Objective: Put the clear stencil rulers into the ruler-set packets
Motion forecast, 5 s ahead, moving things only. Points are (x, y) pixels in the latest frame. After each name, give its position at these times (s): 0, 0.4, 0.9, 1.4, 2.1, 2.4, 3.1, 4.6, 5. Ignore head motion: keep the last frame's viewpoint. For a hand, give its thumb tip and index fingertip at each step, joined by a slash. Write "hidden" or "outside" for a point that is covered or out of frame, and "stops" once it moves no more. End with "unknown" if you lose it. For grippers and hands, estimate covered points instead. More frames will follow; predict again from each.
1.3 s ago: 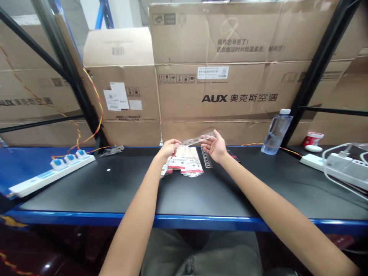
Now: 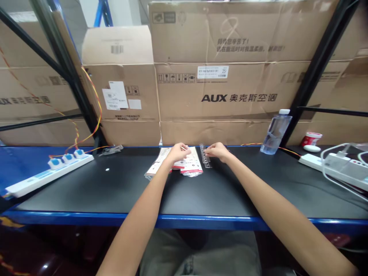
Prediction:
left hand: (191, 152)/(188, 150) (206, 169)/(203, 162) (207, 165)/(204, 165) (207, 163)/(205, 162) (207, 166)/(204, 164) (207, 167)/(204, 166) (206, 166)/(204, 168) stops

